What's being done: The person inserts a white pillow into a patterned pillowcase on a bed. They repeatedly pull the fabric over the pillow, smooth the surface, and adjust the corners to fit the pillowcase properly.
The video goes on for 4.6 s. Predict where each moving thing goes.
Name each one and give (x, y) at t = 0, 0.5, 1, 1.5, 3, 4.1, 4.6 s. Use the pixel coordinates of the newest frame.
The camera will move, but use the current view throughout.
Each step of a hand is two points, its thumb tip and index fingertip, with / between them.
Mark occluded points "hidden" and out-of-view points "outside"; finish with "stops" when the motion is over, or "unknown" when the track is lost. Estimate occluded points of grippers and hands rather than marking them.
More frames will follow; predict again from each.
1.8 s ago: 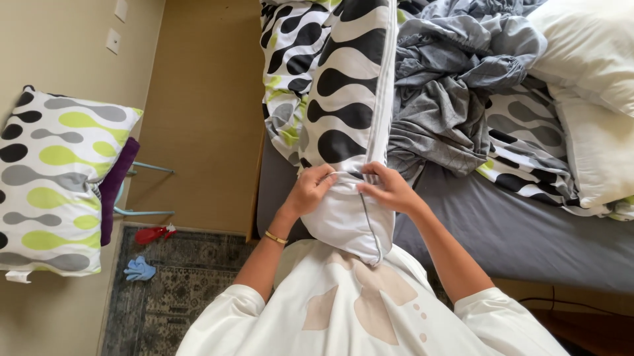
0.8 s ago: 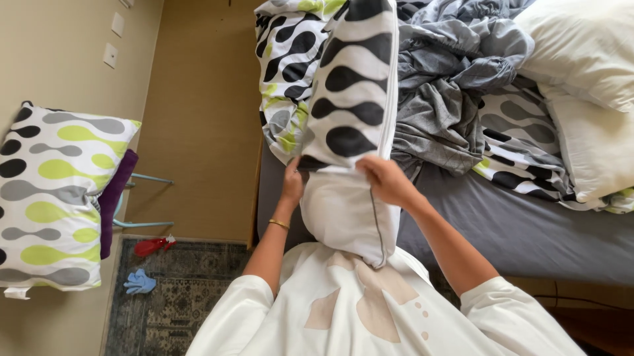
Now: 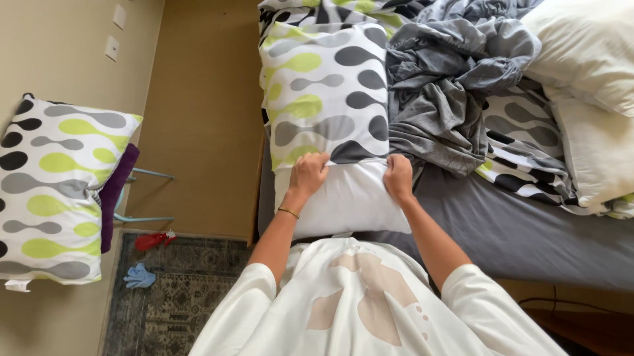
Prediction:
patterned pillowcase: (326, 95) (328, 94) (328, 97) (342, 109) (343, 83) (365, 66) (363, 69)
white pillow: (342, 198) (337, 201) (343, 206) (348, 215) (334, 194) (356, 199) (355, 199)
left hand: (326, 167)/(327, 163) (307, 158)/(311, 156) (314, 163)/(320, 165) (312, 184)/(322, 183) (305, 135)/(308, 132) (349, 144)/(345, 135) (342, 137)/(343, 139)
right hand: (390, 159)/(387, 160) (353, 163)/(352, 153) (366, 173)/(361, 173) (363, 183)/(362, 187) (362, 155)/(369, 129) (380, 150)/(373, 148) (377, 147)/(371, 147)

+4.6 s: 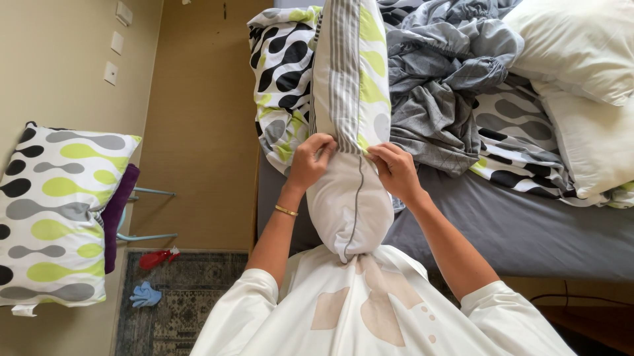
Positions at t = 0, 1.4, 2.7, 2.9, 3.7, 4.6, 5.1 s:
patterned pillowcase: (352, 75) (351, 97) (323, 87) (314, 86) (310, 75) (318, 91) (328, 97)
white pillow: (351, 204) (347, 225) (346, 226) (313, 203) (333, 176) (333, 201) (337, 207)
left hand: (335, 142)/(336, 144) (326, 174)/(337, 173) (335, 192)/(344, 197) (370, 187)/(371, 185) (294, 149)/(288, 138) (287, 159)/(294, 157) (295, 179)/(307, 179)
right hand: (369, 151)/(363, 151) (365, 198)/(362, 203) (360, 124)/(359, 141) (395, 109)/(391, 125) (359, 128)/(360, 120) (366, 168)/(357, 170) (364, 164)/(355, 165)

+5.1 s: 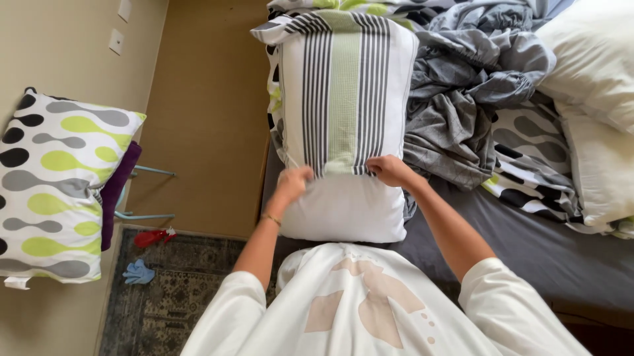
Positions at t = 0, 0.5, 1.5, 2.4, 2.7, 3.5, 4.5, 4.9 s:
patterned pillowcase: (344, 97) (355, 107) (345, 112) (366, 82) (365, 82) (369, 89) (377, 101) (348, 93)
white pillow: (343, 210) (349, 220) (339, 215) (350, 201) (350, 201) (352, 219) (355, 233) (353, 235)
left hand: (302, 177)/(314, 178) (311, 198)/(326, 195) (284, 184)/(275, 191) (380, 191)/(367, 204) (378, 191)/(366, 200) (338, 161)/(338, 161) (344, 195)/(340, 207) (355, 204)/(355, 212)
right hand: (374, 169)/(364, 169) (381, 173)/(375, 174) (369, 191)/(369, 185) (379, 164)/(380, 145) (380, 166)/(380, 158) (382, 184)/(372, 185) (382, 163)/(394, 175) (384, 148)/(385, 168)

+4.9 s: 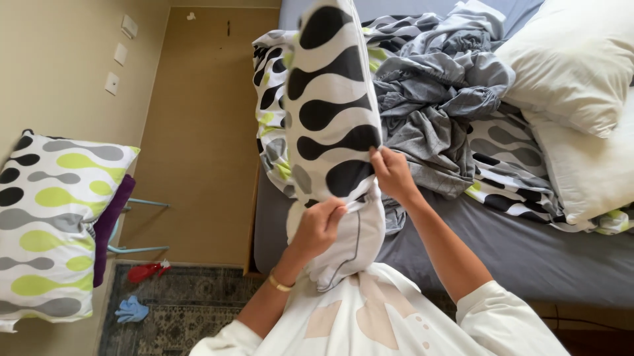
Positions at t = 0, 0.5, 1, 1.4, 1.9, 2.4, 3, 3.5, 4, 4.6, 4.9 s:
patterned pillowcase: (333, 101) (336, 97) (330, 101) (330, 113) (325, 127) (339, 127) (334, 124) (330, 96) (315, 81) (331, 90) (330, 90)
white pillow: (347, 237) (351, 196) (349, 202) (353, 217) (354, 232) (357, 234) (356, 226) (345, 224) (340, 206) (344, 223) (342, 220)
left hand: (346, 206)/(346, 214) (316, 181)/(311, 172) (311, 166)/(311, 163) (312, 186)/(316, 190) (306, 195)/(311, 198) (314, 211)/(313, 213) (297, 187)/(298, 195) (346, 167)/(340, 175) (334, 137)/(331, 152) (344, 161)/(345, 170) (328, 172)/(324, 168)
right hand: (371, 151)/(375, 171) (381, 163)/(383, 152) (376, 158)/(369, 155) (373, 170)/(370, 170) (369, 208)/(368, 207) (371, 213)/(373, 213) (368, 170)/(393, 152) (376, 162)/(381, 157) (345, 172)/(351, 143) (358, 179)/(365, 175) (357, 178)/(359, 176)

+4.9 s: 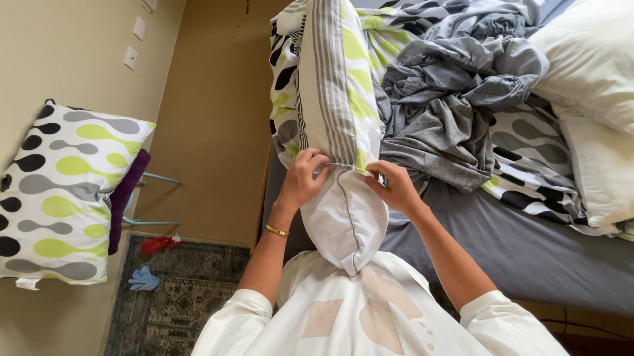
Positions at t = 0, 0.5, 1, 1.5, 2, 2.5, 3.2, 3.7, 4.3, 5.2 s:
patterned pillowcase: (339, 85) (335, 89) (340, 102) (339, 103) (344, 110) (335, 111) (330, 101) (332, 111) (325, 117) (336, 123)
white pillow: (345, 218) (344, 222) (345, 235) (346, 235) (350, 240) (344, 237) (346, 230) (353, 210) (346, 222) (346, 227)
left hand: (334, 168)/(330, 164) (324, 166)/(326, 167) (324, 180)/(329, 187) (315, 182)/(320, 189) (322, 191)/(325, 200) (318, 193)/(320, 198) (286, 173)/(298, 187) (336, 192)/(333, 185) (311, 178)/(309, 178) (313, 187)/(318, 187)
right hand: (362, 176)/(365, 174) (374, 182)/(361, 183) (370, 195)/(362, 195) (367, 192)/(363, 194) (375, 197)/(369, 202) (365, 201)/(364, 207) (369, 160)/(368, 167) (381, 177)/(382, 163) (371, 192)/(368, 196) (374, 196)/(368, 198)

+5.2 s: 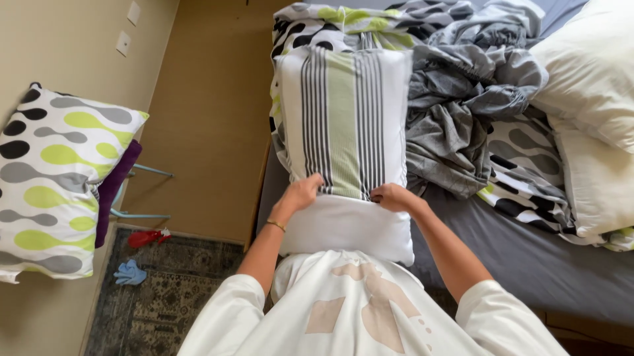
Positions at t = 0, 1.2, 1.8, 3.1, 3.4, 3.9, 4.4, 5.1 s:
patterned pillowcase: (343, 123) (336, 127) (338, 120) (377, 89) (378, 90) (384, 92) (378, 93) (387, 105)
white pillow: (347, 227) (352, 231) (345, 222) (362, 223) (364, 219) (368, 220) (362, 226) (363, 238)
left hand: (316, 186)/(321, 186) (317, 210)/(318, 211) (293, 191)/(293, 200) (383, 188)/(382, 186) (360, 178)/(359, 160) (355, 179)/(364, 173) (355, 178)/(355, 180) (348, 213)/(353, 218)
right hand: (376, 198)/(370, 200) (374, 185)/(367, 184) (363, 180)/(383, 158) (395, 173)/(392, 163) (390, 182)/(391, 170) (395, 175)/(395, 168) (393, 186)/(387, 181) (389, 189)/(383, 190)

